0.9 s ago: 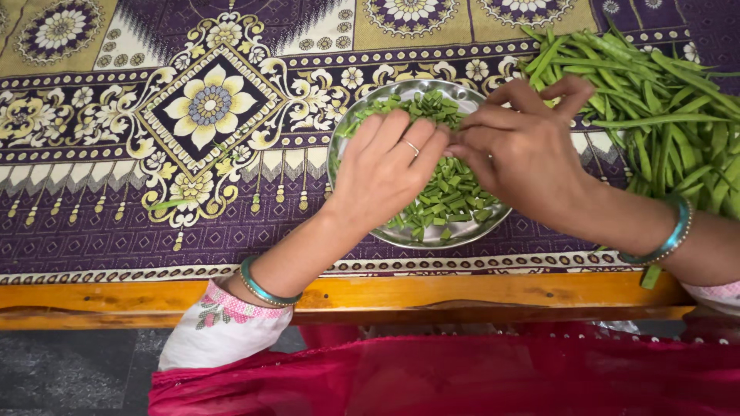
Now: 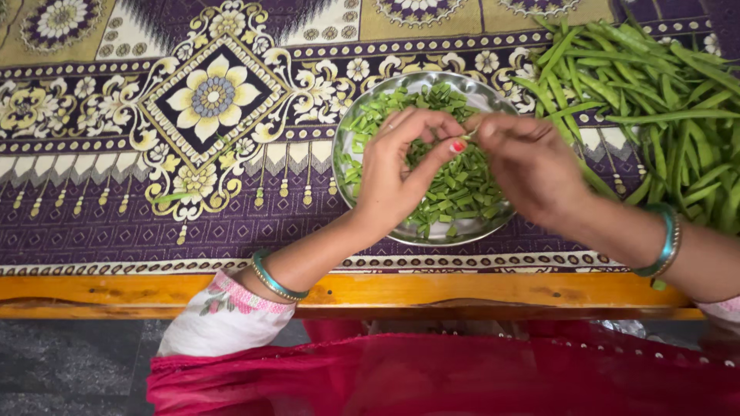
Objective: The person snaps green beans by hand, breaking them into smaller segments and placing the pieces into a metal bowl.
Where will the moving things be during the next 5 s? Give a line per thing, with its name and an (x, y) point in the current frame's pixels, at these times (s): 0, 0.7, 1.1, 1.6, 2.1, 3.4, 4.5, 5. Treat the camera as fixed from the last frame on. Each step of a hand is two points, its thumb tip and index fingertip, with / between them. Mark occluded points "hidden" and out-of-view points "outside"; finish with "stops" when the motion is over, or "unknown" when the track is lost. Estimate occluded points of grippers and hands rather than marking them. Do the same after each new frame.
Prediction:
short green bean piece: hidden hidden hidden hidden hidden (461, 156) (460, 140) (469, 148)
left hand: (455, 145)/(454, 134) (463, 150)/(460, 136) (437, 137)/(442, 125) (455, 167)/(448, 150) (446, 167)/(443, 147) (449, 158)/(451, 148) (454, 144)/(446, 136) (463, 157)/(464, 143)
right hand: (494, 127)/(488, 126) (486, 153)/(483, 122) (467, 196)/(463, 198) (246, 99)/(230, 83) (250, 154)/(254, 138) (472, 164)/(472, 152) (504, 120)/(488, 113) (476, 146)/(484, 137)

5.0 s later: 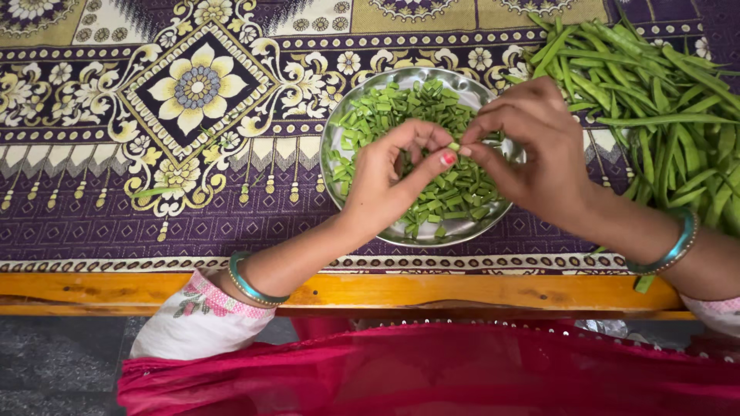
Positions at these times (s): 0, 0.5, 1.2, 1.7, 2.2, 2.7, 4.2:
short green bean piece: hidden hidden hidden (463, 153) (470, 161) (459, 168) hidden
left hand: (450, 157)/(450, 143) (424, 138)/(423, 138) (437, 173)/(451, 157) (445, 157)/(443, 153) (443, 167)/(456, 162) (447, 177)/(445, 170) (261, 135)/(253, 130)
right hand: (462, 146)/(471, 137) (449, 195)/(452, 191) (275, 173)/(234, 165) (458, 165)/(458, 133) (478, 162)/(477, 151) (467, 173)/(467, 155) (472, 143)/(462, 132)

